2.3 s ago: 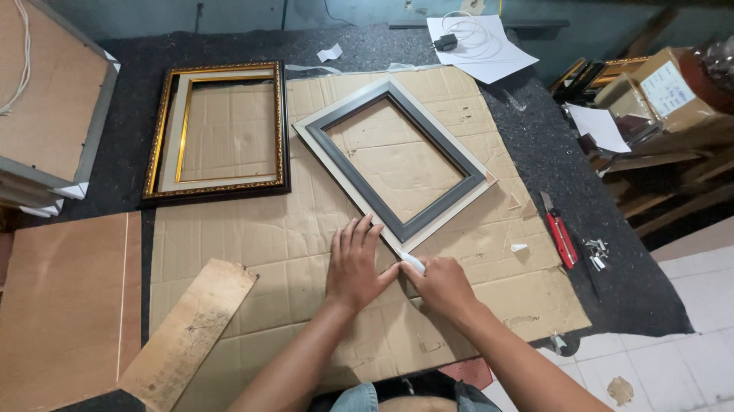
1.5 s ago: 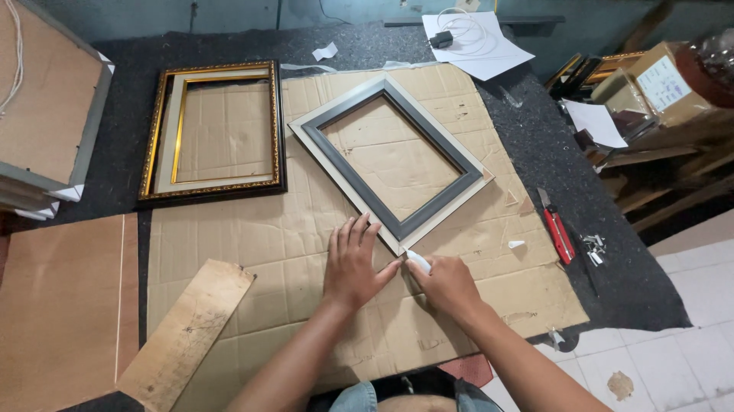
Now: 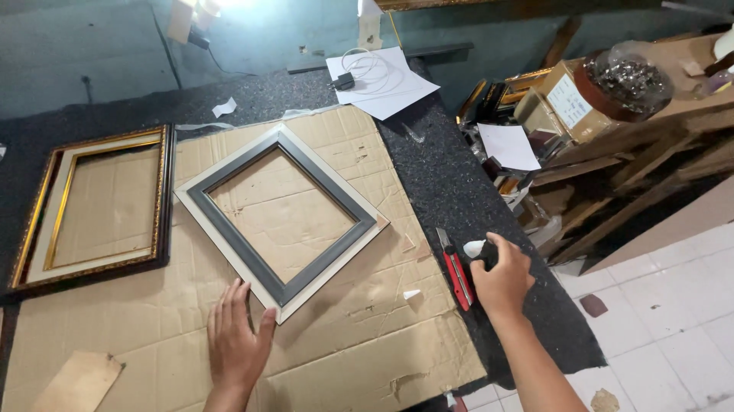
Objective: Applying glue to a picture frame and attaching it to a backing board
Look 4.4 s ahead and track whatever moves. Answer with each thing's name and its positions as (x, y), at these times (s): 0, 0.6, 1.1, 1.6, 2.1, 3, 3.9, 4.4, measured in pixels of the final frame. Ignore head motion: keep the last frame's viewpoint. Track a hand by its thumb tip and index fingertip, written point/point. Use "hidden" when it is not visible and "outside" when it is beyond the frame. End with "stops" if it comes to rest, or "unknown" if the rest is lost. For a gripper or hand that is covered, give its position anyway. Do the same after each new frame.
small triangular wooden corner piece: hidden hidden (358, 252) (267, 317) (271, 318) (270, 320) (276, 314) hidden
left hand: (272, 310)/(248, 284) (269, 308)/(245, 283) (239, 309)/(235, 289) (259, 310)/(257, 306) (268, 312)/(261, 310) (268, 314)/(247, 298) (257, 298)/(261, 310) (247, 302)/(251, 316)
right hand: (482, 265)/(487, 237) (402, 245)/(404, 230) (358, 259)/(358, 257) (271, 317)/(268, 309) (278, 315)/(274, 310) (274, 318)/(277, 309) (278, 302)/(283, 320) (270, 292)/(262, 319)

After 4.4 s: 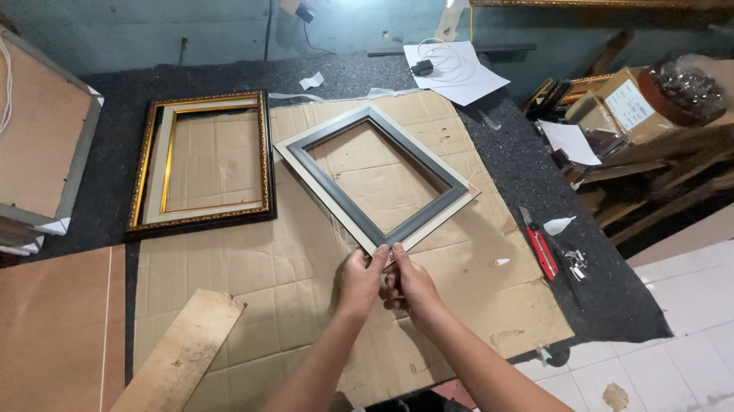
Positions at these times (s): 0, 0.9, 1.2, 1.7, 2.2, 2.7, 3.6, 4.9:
dark gray picture frame: (377, 179) (390, 176) (394, 157) (397, 175) (407, 193) (414, 211) (371, 176) (387, 174)
beige backing frame: (377, 182) (391, 180) (392, 159) (376, 185) (393, 194) (414, 217) (370, 180) (388, 177)
small triangular wooden corner piece: hidden hidden (305, 208) (278, 183) (281, 181) (302, 198) (341, 108) (349, 100)
left hand: (384, 250)/(377, 265) (343, 248)/(341, 235) (338, 210)/(335, 222) (364, 230)/(369, 224) (360, 246)/(366, 239) (377, 267)/(369, 263) (361, 236)/(342, 230) (438, 271)/(433, 235)
right hand: (396, 245)/(384, 270) (471, 233)/(465, 240) (448, 244)/(441, 240) (406, 258)/(400, 258) (464, 216)/(452, 214) (472, 224)/(469, 232) (412, 254)/(406, 257) (475, 228)/(474, 231)

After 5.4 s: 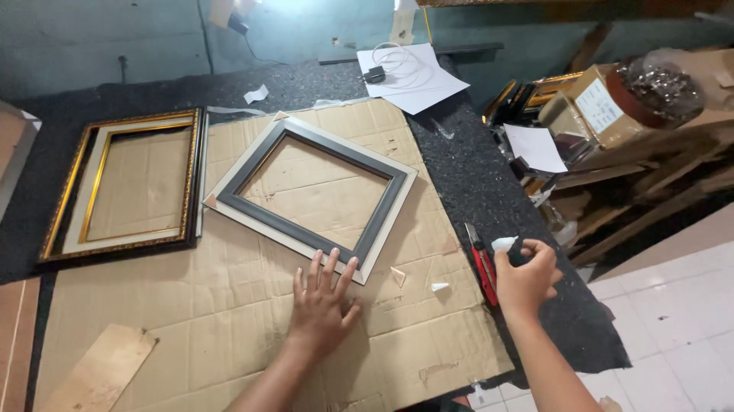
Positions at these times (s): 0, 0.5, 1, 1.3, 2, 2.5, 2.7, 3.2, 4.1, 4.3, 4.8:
small white glue bottle: (503, 244) (418, 254) (385, 284) (386, 285) (384, 288) (385, 288) (384, 285) (383, 283) (374, 292) stops
left hand: (360, 304)/(355, 261) (356, 299)/(350, 259) (354, 299)/(350, 258) (352, 300)/(349, 259) (352, 299)/(349, 259) (352, 299)/(348, 259) (352, 300)/(349, 259) (352, 297)/(343, 256) (348, 293)/(330, 252) stops
right hand: (502, 248)/(523, 249) (404, 257)/(409, 262) (372, 292)/(380, 292) (370, 289)/(380, 290) (371, 294)/(384, 295) (374, 293)/(385, 295) (371, 290)/(384, 293) (373, 288)/(383, 291) (364, 297)/(380, 301) stops

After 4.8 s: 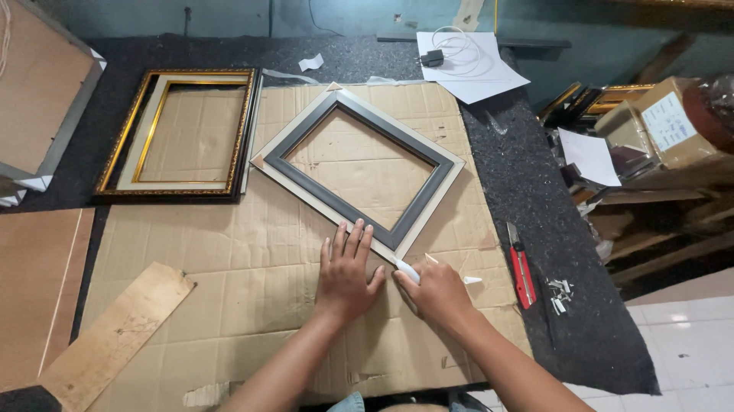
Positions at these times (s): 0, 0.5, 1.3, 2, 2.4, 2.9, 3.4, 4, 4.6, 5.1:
small white glue bottle: (408, 271) (468, 258) (543, 247) stops
small triangular wooden corner piece: (431, 259) (431, 259) (431, 259) (428, 259) (409, 253) (394, 258) stops
left hand: (381, 271)/(371, 228) (382, 273)/(379, 233) (383, 271)/(380, 233) (383, 272)/(379, 233) (384, 274)/(381, 235) (382, 275)/(387, 249) (381, 274)/(390, 257) stops
right hand: (398, 272)/(410, 281) (458, 261)/(463, 263) (535, 257)/(545, 242) (427, 267)/(427, 259) (409, 254)/(406, 246) (403, 252)/(405, 244) (404, 252)/(404, 244) (402, 253)/(404, 245) (405, 254)/(408, 245) (410, 264)/(412, 256)

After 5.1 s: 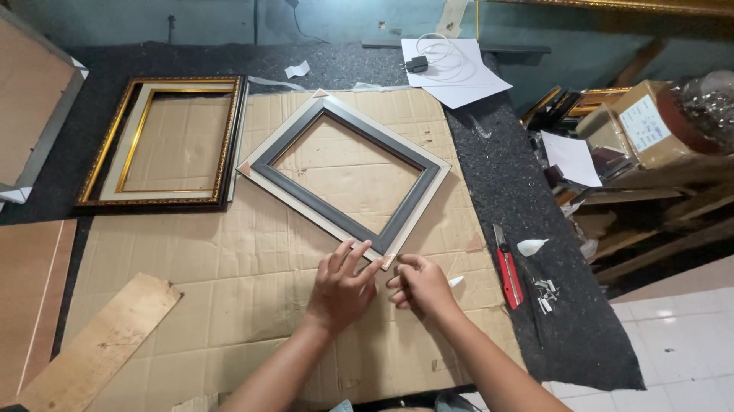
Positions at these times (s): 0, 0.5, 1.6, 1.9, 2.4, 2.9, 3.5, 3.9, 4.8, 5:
dark gray picture frame: (346, 175) (347, 174) (385, 195) (389, 180) (364, 176) stops
beige backing frame: (345, 180) (346, 179) (387, 200) (388, 183) (362, 179) stops
small white glue bottle: (530, 246) (530, 246) (530, 246) (530, 246) (530, 246) (530, 246) (530, 246) (504, 243) (437, 271) (436, 270)
small triangular wooden corner piece: (319, 93) (321, 94) (282, 158) (325, 117) (334, 98) stops
small triangular wooden corner piece: (475, 243) (475, 243) hidden hidden hidden (464, 251) (456, 258) stops
left hand: (372, 277)/(382, 262) (371, 275)/(363, 248) (375, 293)/(373, 296) (332, 249)/(316, 231) (366, 267)/(354, 237) (408, 287)/(391, 247) (405, 280)/(395, 245) stops
right hand: (398, 267)/(400, 260) (382, 250)/(385, 262) (454, 227)/(436, 240) (461, 237)/(453, 242) (440, 263)/(429, 257) (463, 259)/(458, 252) (532, 268)/(555, 266) (495, 245)/(492, 248) (424, 274)/(430, 266) (423, 274)/(429, 265)

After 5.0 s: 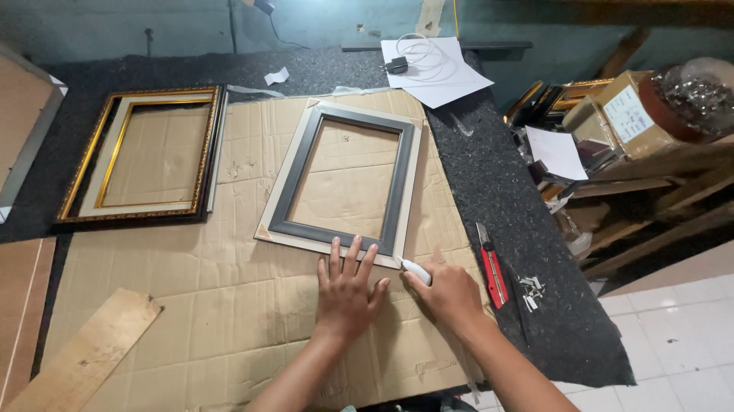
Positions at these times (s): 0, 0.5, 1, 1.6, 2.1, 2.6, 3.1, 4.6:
small white glue bottle: (417, 271) (418, 275) (414, 278) (407, 279) (446, 258) (521, 243) stops
small triangular wooden corner piece: (437, 256) (437, 256) (437, 256) (437, 256) (437, 256) (437, 256) (437, 256) (400, 257)
right hand: (405, 275)/(412, 266) (409, 280)/(415, 277) (404, 281)/(411, 281) (398, 283)/(408, 285) (439, 262)/(445, 261) (512, 252)/(527, 243) (496, 268)/(492, 256) (406, 267)/(406, 264)

